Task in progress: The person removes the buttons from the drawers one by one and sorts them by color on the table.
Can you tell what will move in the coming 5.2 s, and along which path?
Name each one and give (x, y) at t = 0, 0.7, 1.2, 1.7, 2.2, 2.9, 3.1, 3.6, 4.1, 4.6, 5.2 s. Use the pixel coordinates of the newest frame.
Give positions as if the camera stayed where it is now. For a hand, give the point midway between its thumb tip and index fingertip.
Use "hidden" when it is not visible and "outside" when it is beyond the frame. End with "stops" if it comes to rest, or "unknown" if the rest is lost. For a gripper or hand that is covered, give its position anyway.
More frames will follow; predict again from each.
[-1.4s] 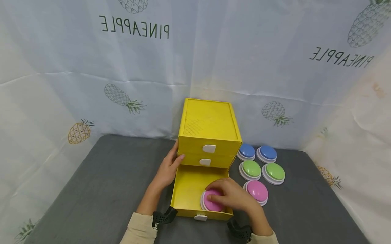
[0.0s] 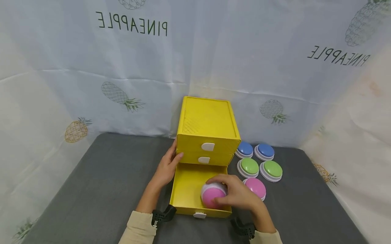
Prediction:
pink round button: (214, 196) (249, 194) (277, 192) stops
right hand: (210, 196) (253, 187) (286, 187) (290, 190) (289, 191) (283, 192) (280, 192) (280, 195) (243, 216) (214, 221) (202, 213)

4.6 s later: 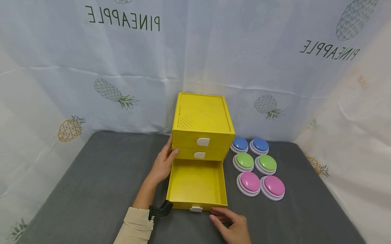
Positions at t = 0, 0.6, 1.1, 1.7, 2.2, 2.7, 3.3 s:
yellow drawer with white handle: (197, 188) (195, 183) (197, 172) (197, 164) stops
right hand: (210, 216) (198, 208) (200, 186) (200, 169) stops

